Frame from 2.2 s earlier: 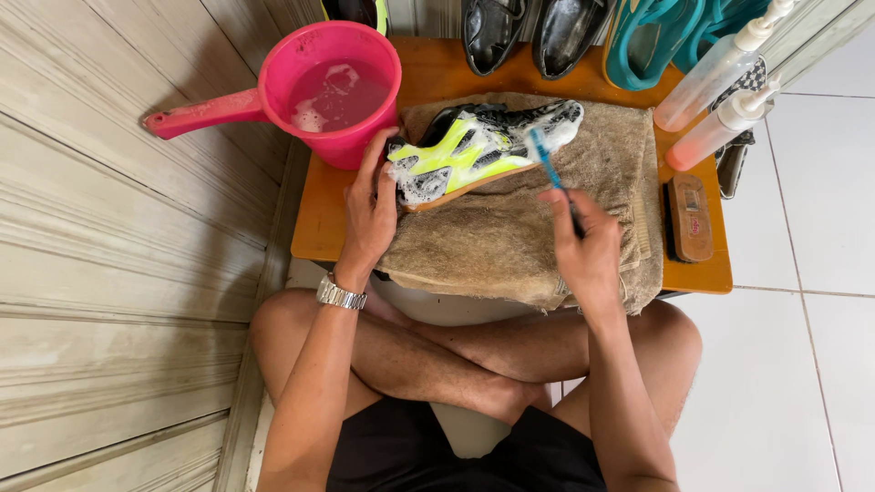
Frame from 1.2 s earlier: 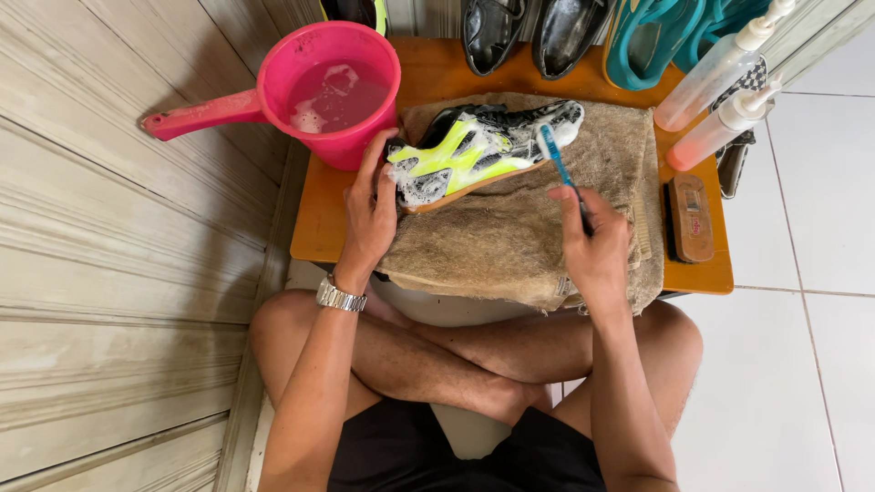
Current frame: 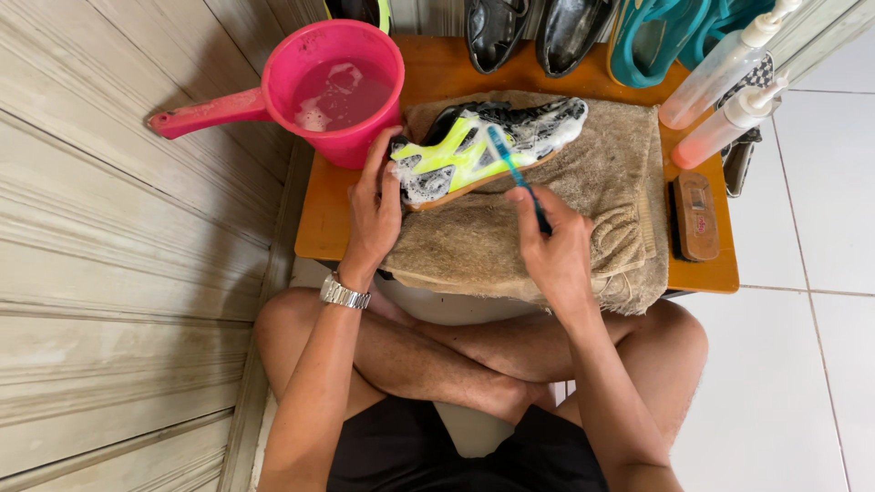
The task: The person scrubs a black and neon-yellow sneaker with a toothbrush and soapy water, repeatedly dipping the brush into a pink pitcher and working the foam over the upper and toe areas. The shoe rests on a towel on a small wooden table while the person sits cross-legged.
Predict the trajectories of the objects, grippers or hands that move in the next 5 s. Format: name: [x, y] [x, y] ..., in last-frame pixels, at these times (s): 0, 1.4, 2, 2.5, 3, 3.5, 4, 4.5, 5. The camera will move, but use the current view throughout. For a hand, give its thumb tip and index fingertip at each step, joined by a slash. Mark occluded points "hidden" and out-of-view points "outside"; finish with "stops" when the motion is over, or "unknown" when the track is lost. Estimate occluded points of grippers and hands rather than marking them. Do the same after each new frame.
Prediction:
blue toothbrush: [518, 178] [437, 175] [490, 203] [512, 183] [580, 179] [585, 184] [603, 159] [612, 145] [606, 123]
left hand: [388, 169]/[396, 126] [384, 171]/[398, 128] [387, 169]/[398, 127] [390, 163]/[396, 125] [392, 170]/[403, 134] [388, 168]/[398, 128] [393, 164]/[400, 126] [392, 165]/[402, 128] [400, 174]/[411, 135]
right hand: [518, 196]/[504, 201] [432, 190]/[448, 210] [493, 218]/[487, 229] [514, 195]/[501, 212] [580, 193]/[561, 207] [594, 195]/[573, 209] [604, 169]/[586, 179] [615, 154]/[602, 155] [606, 127]/[596, 141]

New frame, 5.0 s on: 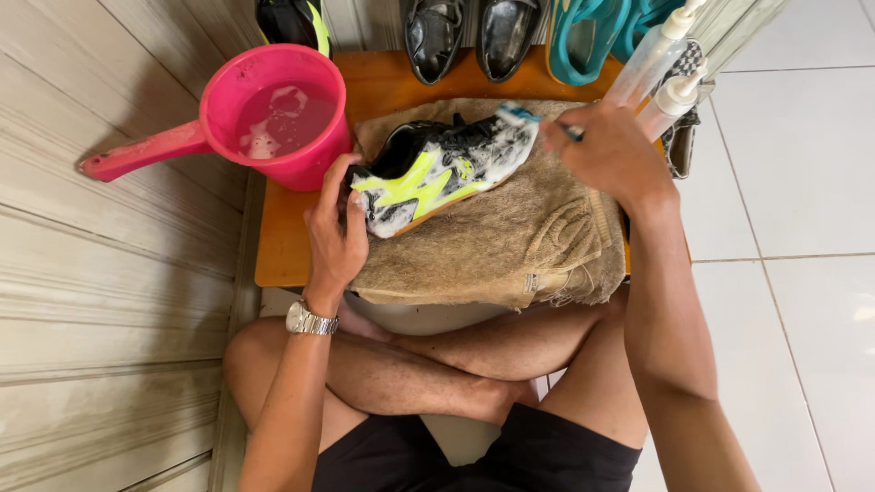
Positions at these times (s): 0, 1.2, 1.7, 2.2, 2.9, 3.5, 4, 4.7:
blue toothbrush: [548, 124] [571, 157] [538, 130] [549, 150] [541, 185] [526, 183] [454, 207] [490, 197]
right hand: [548, 129]/[541, 142] [570, 161]/[559, 168] [528, 140]/[533, 153] [549, 153]/[549, 173] [541, 196]/[531, 208] [530, 195]/[522, 176] [461, 220]/[443, 199] [496, 216]/[487, 195]

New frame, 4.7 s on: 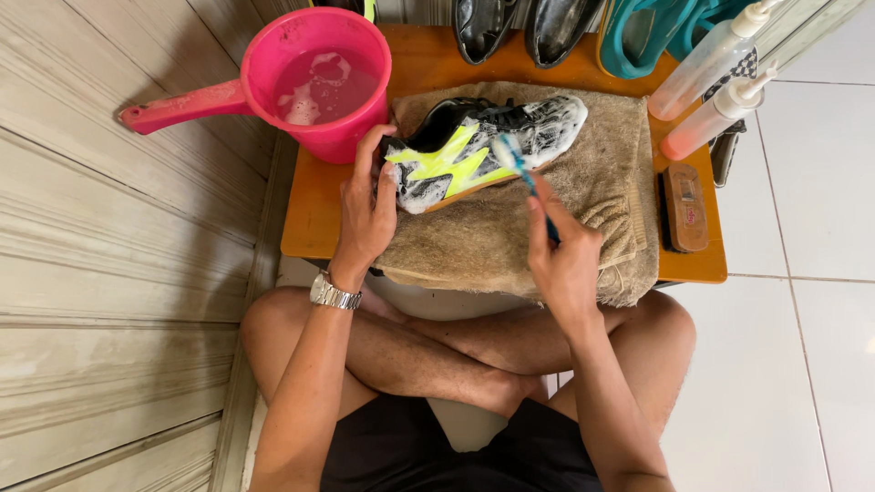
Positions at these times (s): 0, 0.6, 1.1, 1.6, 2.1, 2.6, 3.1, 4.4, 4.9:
blue toothbrush: [529, 186] [506, 191] [483, 183] [478, 183] [482, 193] [422, 174] [450, 226] [490, 184] [486, 193]
right hand: [533, 206]/[526, 184] [508, 211]/[499, 191] [487, 200]/[480, 178] [482, 200]/[466, 174] [484, 213]/[474, 187] [430, 188]/[428, 163] [455, 238]/[450, 219] [495, 206]/[492, 187] [491, 211]/[479, 186]

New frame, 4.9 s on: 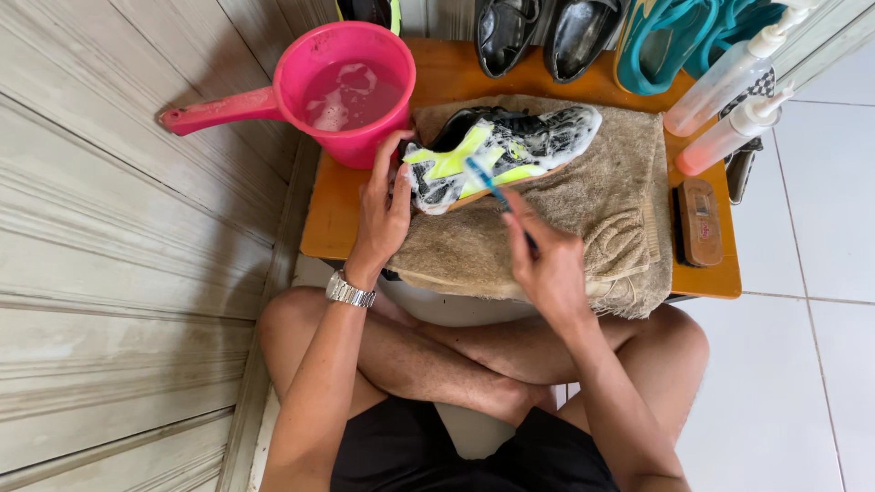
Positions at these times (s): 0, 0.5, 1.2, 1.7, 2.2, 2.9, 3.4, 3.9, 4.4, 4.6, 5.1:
blue toothbrush: [502, 201] [544, 196] [572, 190] [593, 179] [575, 196] [574, 192] [582, 187] [604, 175] [621, 163] [630, 156] [622, 167]
right hand: [506, 218]/[495, 194] [541, 216]/[534, 191] [570, 205]/[564, 186] [595, 191]/[590, 169] [580, 209]/[571, 189] [581, 208]/[568, 191] [584, 202]/[573, 183] [609, 189]/[600, 181] [620, 173]/[608, 158] [636, 172]/[629, 155] [630, 182]/[618, 161]

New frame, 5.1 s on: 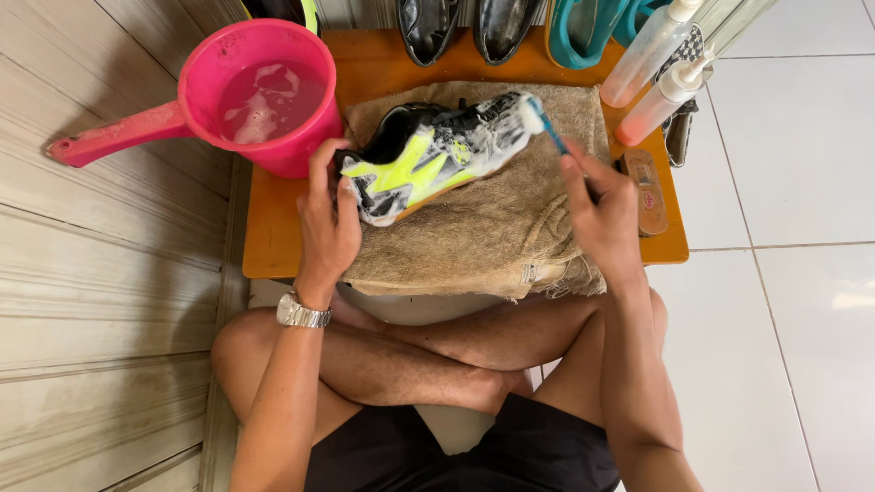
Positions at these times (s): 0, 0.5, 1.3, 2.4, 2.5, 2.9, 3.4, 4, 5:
blue toothbrush: [562, 149] [542, 121] [565, 150] [552, 118] [553, 125] [557, 162] [535, 173] [498, 167] [568, 133]
right hand: [571, 163]/[557, 143] [547, 127]/[535, 115] [569, 161]/[558, 145] [551, 128]/[532, 115] [558, 141]/[538, 126] [561, 174]/[545, 159] [539, 190]/[527, 171] [501, 183]/[488, 170] [574, 145]/[561, 126]

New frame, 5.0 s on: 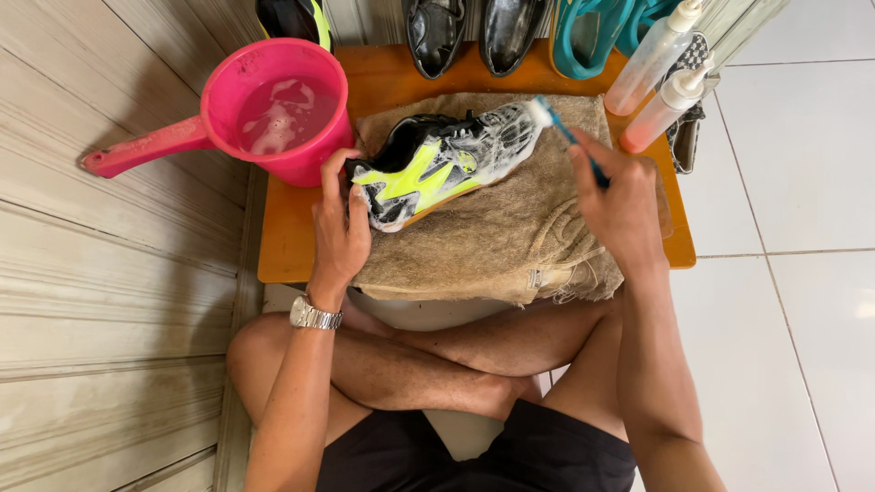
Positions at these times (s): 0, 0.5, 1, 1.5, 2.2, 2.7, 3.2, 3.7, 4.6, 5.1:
blue toothbrush: [571, 141] [550, 179] [564, 135] [555, 119] [541, 133] [552, 121] [561, 154] [539, 146] [562, 131] [564, 125]
right hand: [578, 152]/[564, 134] [556, 191]/[538, 175] [558, 140]/[554, 145] [562, 124]/[542, 118] [543, 133]/[527, 134] [556, 125]/[547, 115] [570, 171]/[564, 161] [555, 155]/[545, 154] [564, 143]/[548, 129] [568, 137]/[548, 118]

